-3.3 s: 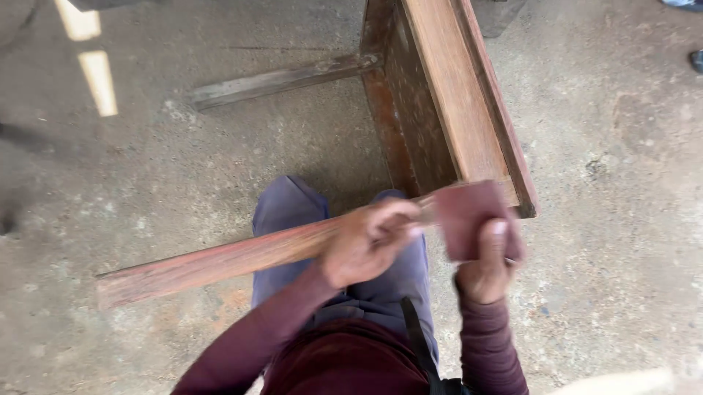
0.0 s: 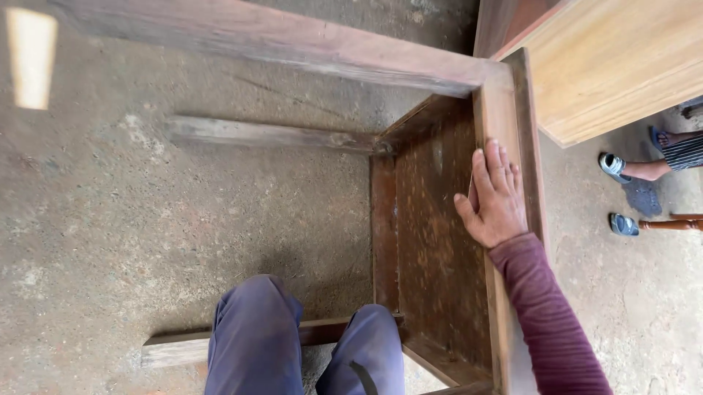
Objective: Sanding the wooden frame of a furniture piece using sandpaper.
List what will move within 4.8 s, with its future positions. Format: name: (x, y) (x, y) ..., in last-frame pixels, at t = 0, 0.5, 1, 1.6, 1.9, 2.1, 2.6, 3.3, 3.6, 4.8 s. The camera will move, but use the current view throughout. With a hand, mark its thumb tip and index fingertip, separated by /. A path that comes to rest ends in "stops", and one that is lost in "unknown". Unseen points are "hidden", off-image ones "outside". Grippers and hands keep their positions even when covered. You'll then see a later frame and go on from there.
reddish sandpaper piece: (477, 191) hidden hidden (512, 265) (506, 262) (507, 251) (527, 280) (502, 241) (486, 141) (482, 121)
small wooden table: hidden hidden (469, 231) (476, 270) (479, 266) (481, 257) (486, 260) (465, 227) (454, 228) hidden
right hand: (461, 191)/(484, 144) (470, 223)/(478, 188) (467, 185)/(479, 152) (481, 274)/(514, 236) (482, 262)/(514, 244) (484, 252)/(520, 240) (526, 274)/(556, 283) (467, 248)/(474, 230) (458, 145)/(460, 135) (455, 128)/(455, 120)

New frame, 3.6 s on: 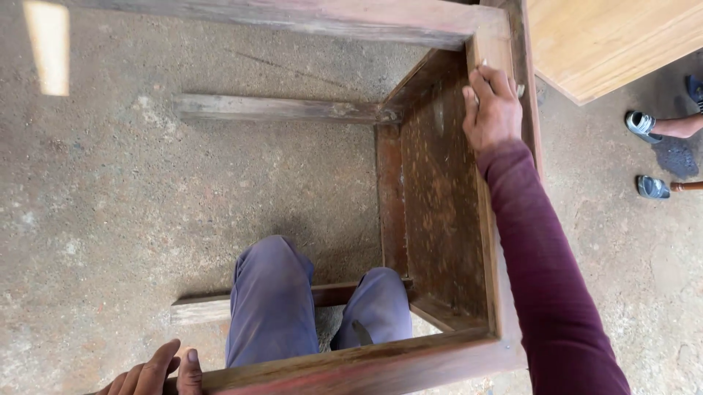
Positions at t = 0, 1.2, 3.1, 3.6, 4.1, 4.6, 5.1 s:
reddish sandpaper piece: (500, 81) (496, 58) (522, 207) (516, 199) (509, 185) (511, 215) (517, 234)
small wooden table: (467, 181) hidden hidden hidden (466, 184) (484, 191) (491, 198)
right hand: (469, 88)/(471, 76) (465, 70)/(465, 61) (496, 221)/(494, 199) (476, 215)/(493, 186) (465, 194)/(487, 164) (475, 226)/(492, 196) (476, 247)/(498, 212)

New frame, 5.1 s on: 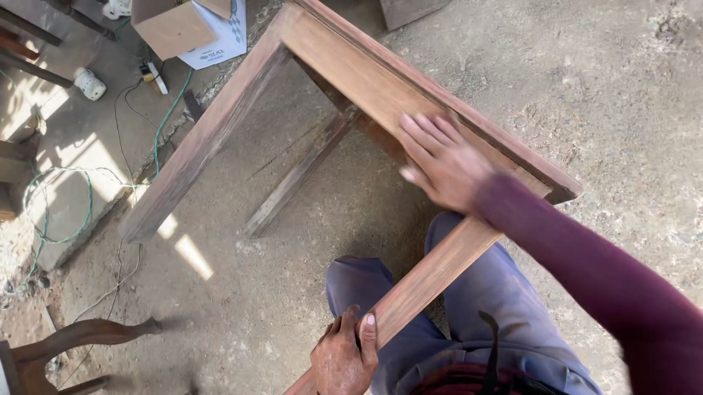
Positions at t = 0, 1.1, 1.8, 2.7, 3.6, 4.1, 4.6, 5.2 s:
reddish sandpaper piece: (442, 121) (422, 197) (359, 64) (417, 103) (476, 119) (491, 114) (488, 114) (461, 107)
small wooden table: (390, 121) (393, 128) (391, 110) (396, 113) (400, 97) (400, 102) (397, 105) (409, 108)
left hand: (368, 315)/(355, 306) (418, 212)/(409, 173) (370, 83)/(362, 73) (420, 93)/(416, 80) (580, 122)/(534, 121) (582, 156)/(541, 145) (579, 142)/(542, 136) (554, 114)/(518, 115)
right hand: (403, 171)/(400, 126) (471, 182)/(443, 190) (509, 143)/(521, 138) (514, 176)/(523, 159) (512, 184)/(516, 168) (513, 191)/(521, 171) (501, 190)/(508, 182) (518, 186)/(523, 167)

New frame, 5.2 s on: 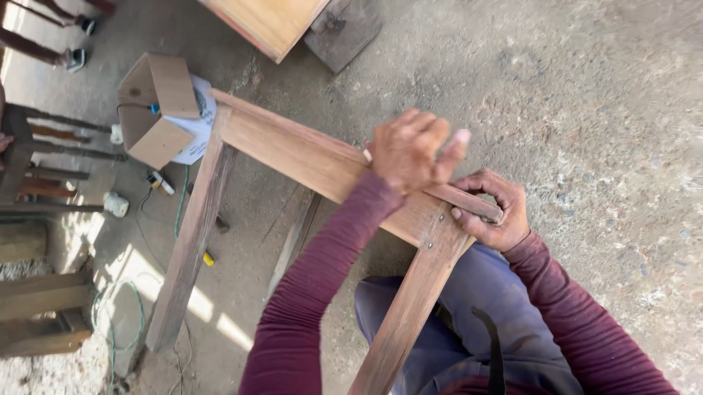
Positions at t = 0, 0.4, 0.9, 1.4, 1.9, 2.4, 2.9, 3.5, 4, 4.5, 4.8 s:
reddish sandpaper piece: (372, 154) (379, 164) (340, 166) (287, 125) (284, 134) (286, 132) (240, 124) (281, 142) (327, 152) (363, 156) (321, 119)
left hand: (460, 131)/(434, 137) (457, 129)/(436, 148) (427, 118)/(407, 145) (338, 70)/(328, 84) (322, 78)/(318, 95) (331, 78)/(323, 97) (271, 62)/(268, 76) (328, 76)/(325, 93) (388, 101)/(381, 105) (447, 111)/(431, 119) (415, 99)/(393, 107)
right hand: (456, 211)/(457, 188) (455, 216)/(461, 187) (460, 213)/(459, 191) (463, 210)/(461, 185) (461, 206)/(460, 182) (464, 206)/(463, 180) (463, 205)/(463, 179) (467, 205)/(466, 182) (471, 202)/(470, 181) (472, 201)/(472, 180) (469, 208)/(468, 187)

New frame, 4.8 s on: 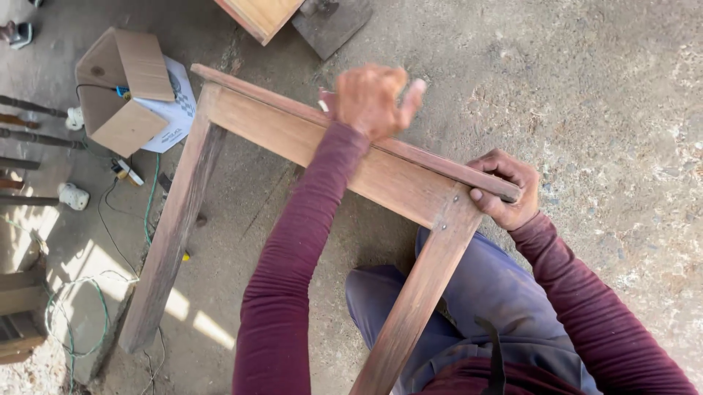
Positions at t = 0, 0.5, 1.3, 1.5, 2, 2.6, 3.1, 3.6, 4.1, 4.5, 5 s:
reddish sandpaper piece: (328, 103) (384, 99) (371, 112) (346, 108) (313, 122) (337, 160) (390, 201) (411, 181) (420, 178) (385, 177) (406, 186)
left hand: (424, 85)/(399, 93) (496, 129)/(459, 124) (474, 113)/(449, 117) (456, 105)/(426, 104) (387, 62)/(378, 80) (317, 112)/(312, 113) (415, 222)/(424, 210) (451, 213)/(454, 186) (458, 204)/(467, 185) (410, 194)/(412, 183) (458, 196)/(455, 173)
right hand: (474, 191)/(472, 172) (473, 191)/(480, 166) (475, 190)/(475, 170) (474, 191)/(475, 174) (475, 187)/(475, 171) (475, 180)/(476, 167) (476, 179)/(479, 168) (478, 177)/(479, 166) (481, 179)/(481, 167) (511, 161)/(475, 158) (499, 164)/(480, 158)

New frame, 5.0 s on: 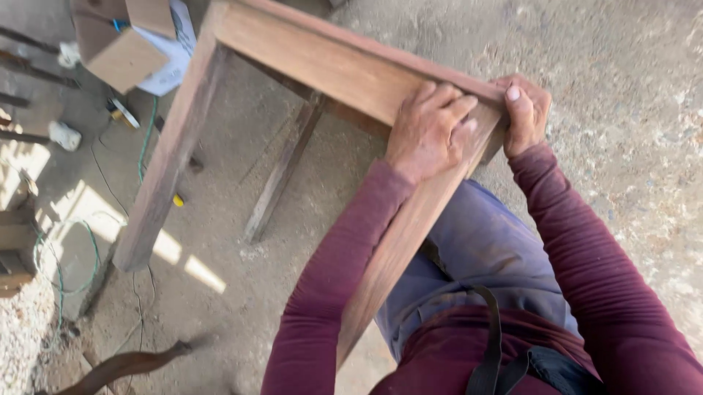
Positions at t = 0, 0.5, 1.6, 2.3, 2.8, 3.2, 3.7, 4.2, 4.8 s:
reddish sandpaper piece: (418, 119) (442, 127) (438, 152) (448, 119) (387, 101) (399, 117) (395, 115) (330, 114) (229, 57)
small wooden table: (330, 75) (337, 87) (339, 85) (344, 85) (339, 82) (333, 85) (329, 86) (315, 129) (315, 108)
left hand: (471, 129)/(470, 106) (473, 157)/(465, 133) (477, 183)/(478, 158) (455, 153)/(466, 135) (429, 139)/(431, 117) (387, 132)/(393, 105) (340, 103)/(353, 88) (341, 114)/(338, 105) (247, 55)/(236, 47)
right hand: (514, 98)/(493, 100) (511, 108)/(490, 108) (512, 109)/(490, 109) (516, 106)/(495, 105) (516, 102)/(495, 102) (516, 105)/(493, 102) (512, 98)/(492, 98) (457, 127)/(467, 116) (341, 91)/(361, 78)

